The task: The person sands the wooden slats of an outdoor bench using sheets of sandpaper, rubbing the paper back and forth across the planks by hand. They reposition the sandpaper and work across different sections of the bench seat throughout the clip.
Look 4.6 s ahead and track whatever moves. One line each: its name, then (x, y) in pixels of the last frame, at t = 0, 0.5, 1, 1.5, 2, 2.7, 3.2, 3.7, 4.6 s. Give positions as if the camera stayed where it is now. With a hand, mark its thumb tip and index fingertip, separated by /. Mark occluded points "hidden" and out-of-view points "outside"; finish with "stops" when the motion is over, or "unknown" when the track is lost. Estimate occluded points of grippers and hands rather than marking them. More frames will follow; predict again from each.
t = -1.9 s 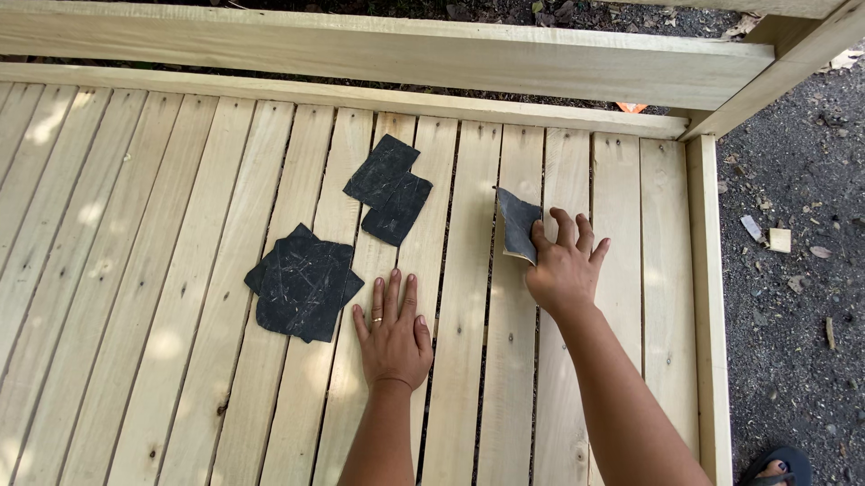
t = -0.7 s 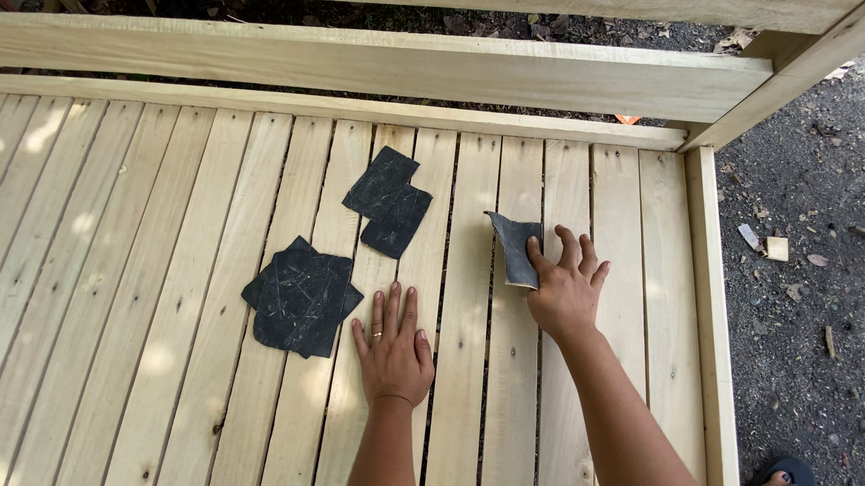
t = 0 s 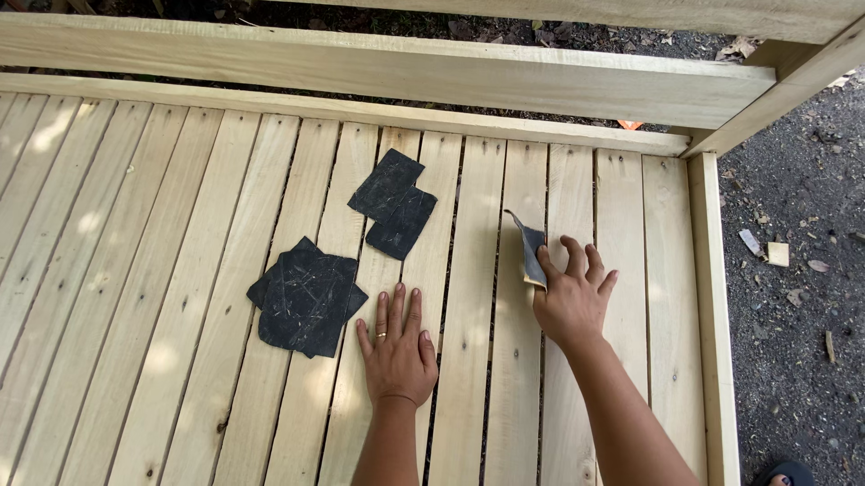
dark gray sandpaper sheet: (532, 252) (519, 233) (493, 322) (522, 335) (583, 254) (523, 253) (525, 267) (530, 274) (512, 281)
right hand: (545, 300)/(540, 256) (539, 280)/(540, 235) (518, 354)/(501, 298) (544, 369)/(539, 304) (585, 276)/(575, 294) (540, 295)/(543, 254) (545, 305)/(539, 258) (549, 313)/(545, 262) (542, 312)/(532, 264)

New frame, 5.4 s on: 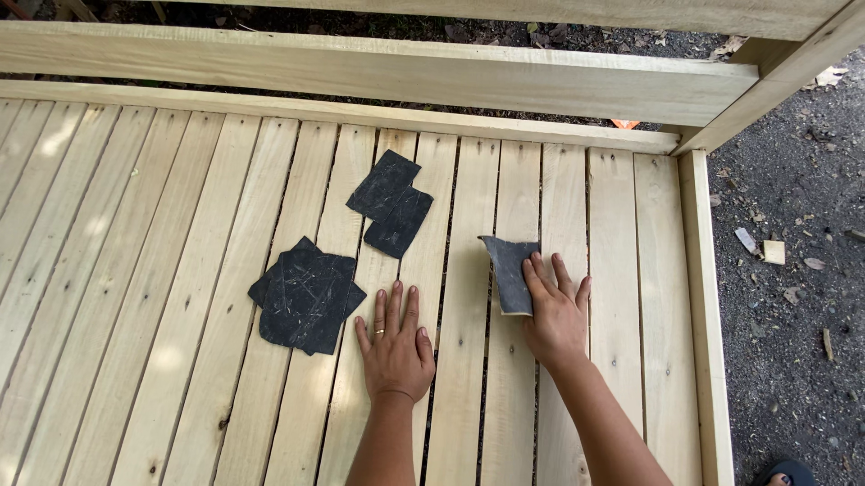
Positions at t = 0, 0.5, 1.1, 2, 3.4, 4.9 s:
dark gray sandpaper sheet: (514, 273) (509, 298) (505, 252) (507, 282) (507, 279) (551, 218)
right hand: (539, 312)/(528, 261) (529, 315)/(525, 267) (538, 298)/(528, 249) (538, 314)/(524, 262) (540, 305)/(525, 251) (511, 246)/(521, 211)

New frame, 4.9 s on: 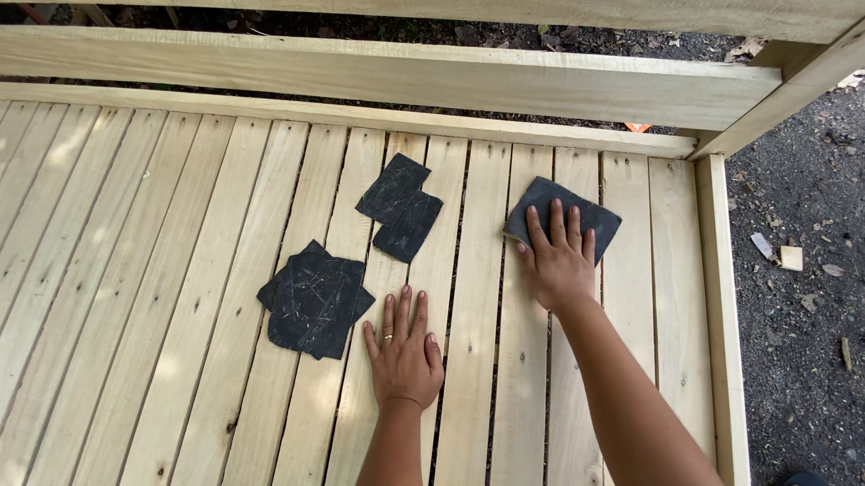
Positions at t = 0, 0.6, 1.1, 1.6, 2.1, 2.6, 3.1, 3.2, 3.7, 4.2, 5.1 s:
dark gray sandpaper sheet: (562, 223) (561, 213) (508, 373) (481, 428) (564, 278) (570, 359) (585, 375) (585, 375) (668, 295) (620, 264) (602, 271)
left hand: (428, 337)/(421, 292) (430, 336)/(422, 291) (426, 319)/(417, 278) (520, 439)/(485, 393) (603, 297)/(580, 246) (589, 353)/(557, 304) (517, 359)/(482, 317) (519, 362)/(483, 318) (522, 362)/(487, 321) (526, 365)/(489, 323) (527, 363)/(494, 328)
right hand: (520, 250)/(531, 215) (512, 242)/(533, 201) (473, 424)/(479, 366) (612, 368)/(631, 330) (660, 339)/(663, 358) (661, 332)/(663, 352) (605, 368)/(640, 312) (593, 387)/(620, 320) (670, 300)/(656, 311) (594, 294)/(598, 306) (586, 305)/(597, 308)

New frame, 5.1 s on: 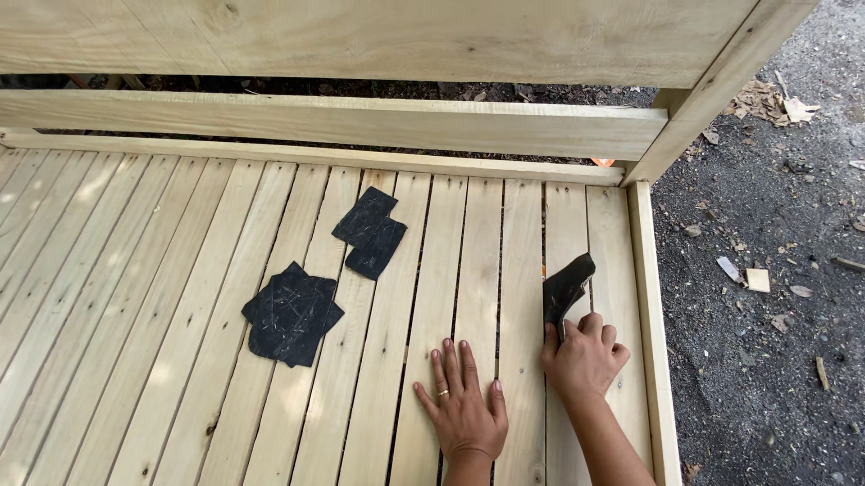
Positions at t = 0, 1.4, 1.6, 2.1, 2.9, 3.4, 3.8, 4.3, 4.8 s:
dark gray sandpaper sheet: (565, 290) (538, 281) (537, 305) (536, 288) (534, 308) (535, 286) (537, 295) (536, 282) (572, 325)
right hand: (551, 323)/(563, 326) (556, 334)/(558, 283) (552, 345)/(555, 294) (552, 335)/(556, 286) (551, 347)/(556, 298) (554, 334)/(561, 286) (557, 342)/(561, 292) (556, 330)/(560, 283) (585, 353)/(598, 310)

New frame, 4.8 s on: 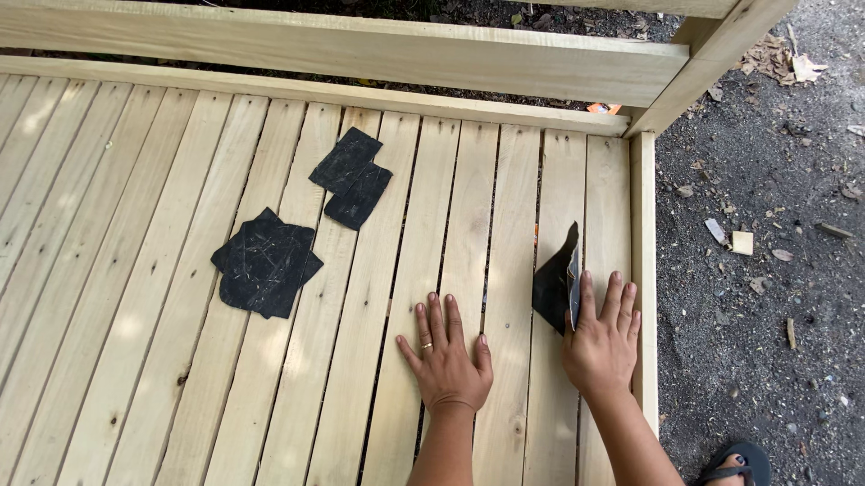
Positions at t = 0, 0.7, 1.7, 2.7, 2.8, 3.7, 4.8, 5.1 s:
dark gray sandpaper sheet: (560, 282) (598, 275) (575, 278) (513, 336) (518, 332) (539, 378) (469, 415) (471, 373)
left hand: (478, 338)/(446, 297) (479, 338)/(447, 297) (472, 337)/(441, 297) (496, 336)/(487, 296) (529, 333)/(516, 291) (562, 389)/(565, 340) (476, 427)/(457, 374) (515, 358)/(500, 311)
right hand: (570, 311)/(587, 268) (592, 310)/(585, 302) (568, 310)/(577, 318) (611, 307)/(629, 314) (611, 304)/(622, 313) (625, 310)/(610, 312) stops

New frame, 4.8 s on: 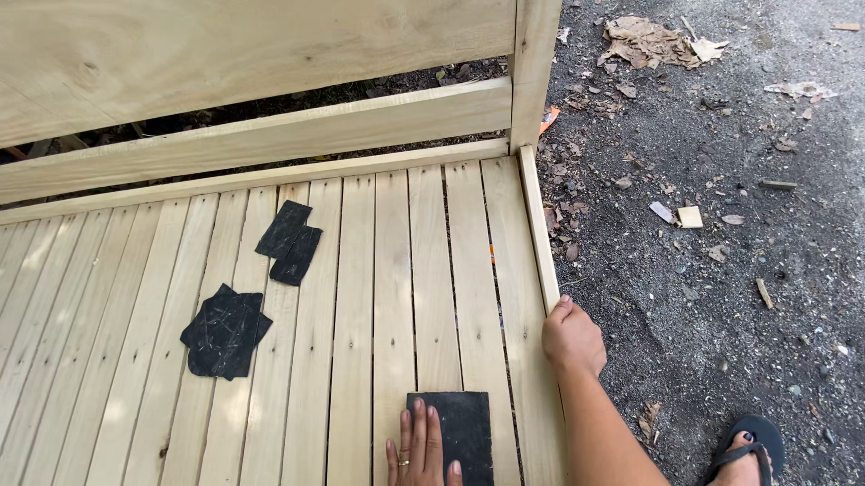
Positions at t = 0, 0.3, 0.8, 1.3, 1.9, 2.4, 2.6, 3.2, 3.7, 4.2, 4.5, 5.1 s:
dark gray sandpaper sheet: (450, 440) (441, 397) (441, 416) (441, 262) (430, 430) (438, 230) (434, 281) (428, 418) (409, 265) (387, 409) (382, 311) (376, 406)
left hand: (459, 451)/(433, 402) (480, 373)/(458, 332) (475, 390)/(449, 350) (471, 238)/(449, 205) (470, 422)/(443, 375) (466, 217)/(444, 186) (461, 268)/(441, 234) (457, 404)/(435, 357) (435, 253)/(413, 219) (413, 391)/(388, 355) (411, 297)/(396, 267) (416, 410)/(416, 374)
right hand: (566, 298)/(561, 308) (567, 299)/(561, 311) (556, 299)/(566, 295) (546, 300)/(568, 312) (553, 296)/(571, 309) (551, 301)/(569, 315) (550, 298)/(567, 311) (550, 301)/(569, 314) (549, 301)/(568, 315) (552, 295)/(572, 308) stops

